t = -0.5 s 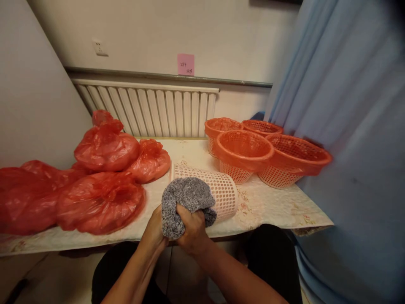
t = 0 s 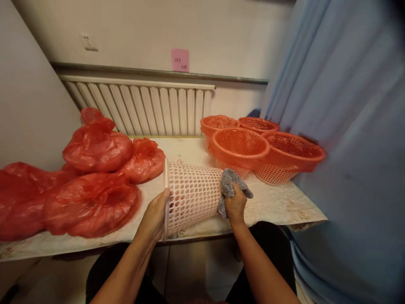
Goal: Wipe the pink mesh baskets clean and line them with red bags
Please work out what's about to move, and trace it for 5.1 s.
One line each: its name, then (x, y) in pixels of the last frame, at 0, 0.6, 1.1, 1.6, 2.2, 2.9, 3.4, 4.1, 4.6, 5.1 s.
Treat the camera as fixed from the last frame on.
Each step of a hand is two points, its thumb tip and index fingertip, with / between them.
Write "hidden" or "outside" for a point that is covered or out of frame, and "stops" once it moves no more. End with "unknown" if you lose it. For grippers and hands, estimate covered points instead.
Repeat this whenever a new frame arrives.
pink mesh basket: (192, 194) (192, 193) (200, 190) (190, 194) (201, 189) (191, 191) (192, 188) (190, 195) (191, 194) (200, 189)
gray cleaning cloth: (232, 187) (231, 191) (177, 201) (231, 186) (177, 204) (231, 190) (194, 194) (231, 188) (233, 191) (179, 202)
left hand: (172, 189)/(181, 190) (170, 217)/(177, 219) (175, 217)/(173, 217) (170, 202)/(177, 211) (172, 199)/(172, 201) (168, 209)/(173, 212) (172, 206)/(177, 213) (169, 201)/(174, 213) (170, 214)/(179, 217) (174, 207)/(175, 212)
right hand: (229, 190)/(227, 182) (227, 192)/(228, 186) (168, 220)/(164, 203) (229, 188)/(228, 180) (168, 225)/(167, 206) (229, 189)/(229, 183) (184, 211)/(185, 197) (228, 189)/(229, 182) (230, 191)/(231, 186) (171, 222)/(167, 204)

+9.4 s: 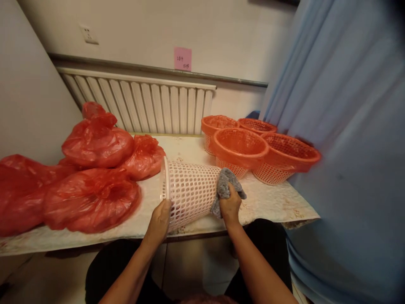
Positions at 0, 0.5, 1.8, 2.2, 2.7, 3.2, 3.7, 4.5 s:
pink mesh basket: (190, 192) (189, 191) (195, 182) (178, 175) (181, 175) (185, 177) stops
gray cleaning cloth: (228, 187) (227, 191) (242, 200) (241, 193) (207, 190) (201, 194) (234, 190) (229, 205)
left hand: (170, 199)/(178, 206) (170, 208)/(178, 213) (180, 195)/(177, 196) (181, 201)/(184, 204) (177, 197)/(177, 204) (179, 197)/(176, 202) (164, 197)/(167, 188) (171, 192)/(172, 192)
right hand: (223, 190)/(225, 182) (221, 192)/(223, 185) (245, 197)/(246, 192) (241, 196)/(243, 188) (209, 200)/(201, 192) (200, 205)/(193, 196) (231, 191)/(237, 182) (234, 186)/(237, 176)

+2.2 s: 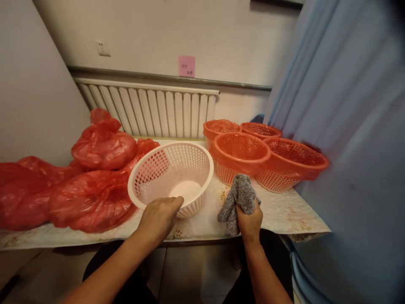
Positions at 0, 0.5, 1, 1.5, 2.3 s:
pink mesh basket: (173, 179) (177, 179) (180, 181) stops
gray cleaning cloth: (239, 200) (202, 195) (195, 199) (230, 196) (225, 211)
left hand: (175, 205)/(178, 209) (171, 201)/(171, 208) (173, 201)/(170, 206) (158, 200)/(162, 191) (165, 195)/(167, 196)
right hand: (237, 202)/(240, 195) (203, 205)/(195, 197) (193, 211)/(186, 201) (227, 197)/(234, 187) (230, 192)/(235, 181)

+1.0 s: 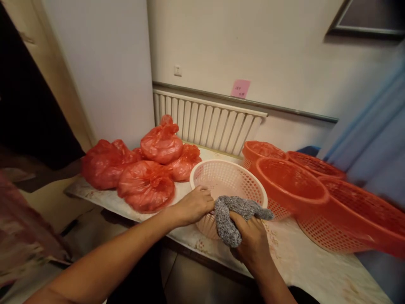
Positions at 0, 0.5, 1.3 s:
gray cleaning cloth: (235, 215) (273, 227) (264, 242)
left hand: (215, 209)/(210, 213) (201, 203)/(206, 196) (208, 201)/(209, 202)
right hand: (233, 227)/(228, 214) (270, 227)/(280, 220) (275, 223)/(281, 213)

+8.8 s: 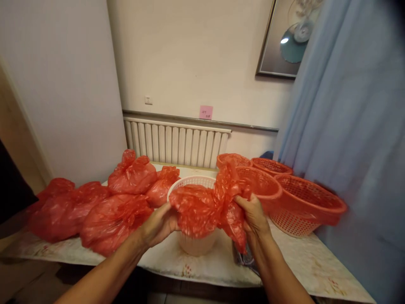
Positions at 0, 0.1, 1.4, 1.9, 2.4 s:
red plastic liner bag: (212, 207) (214, 203) (215, 196) (232, 199) (242, 183)
right hand: (232, 195)/(235, 188) (232, 194)/(236, 188) (249, 195)/(249, 196) unknown

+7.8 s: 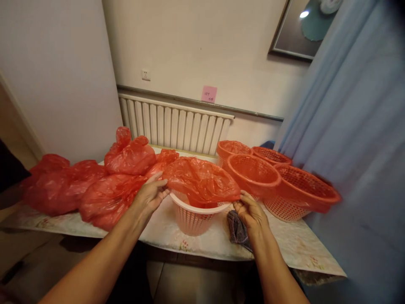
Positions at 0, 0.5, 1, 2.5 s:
left hand: (167, 182)/(164, 171) (165, 195)/(165, 183) (171, 204)/(172, 190) (178, 175)/(177, 167)
right hand: (238, 196)/(243, 192) (235, 204)/(238, 197) (227, 206)/(232, 199) (217, 207)/(212, 209)

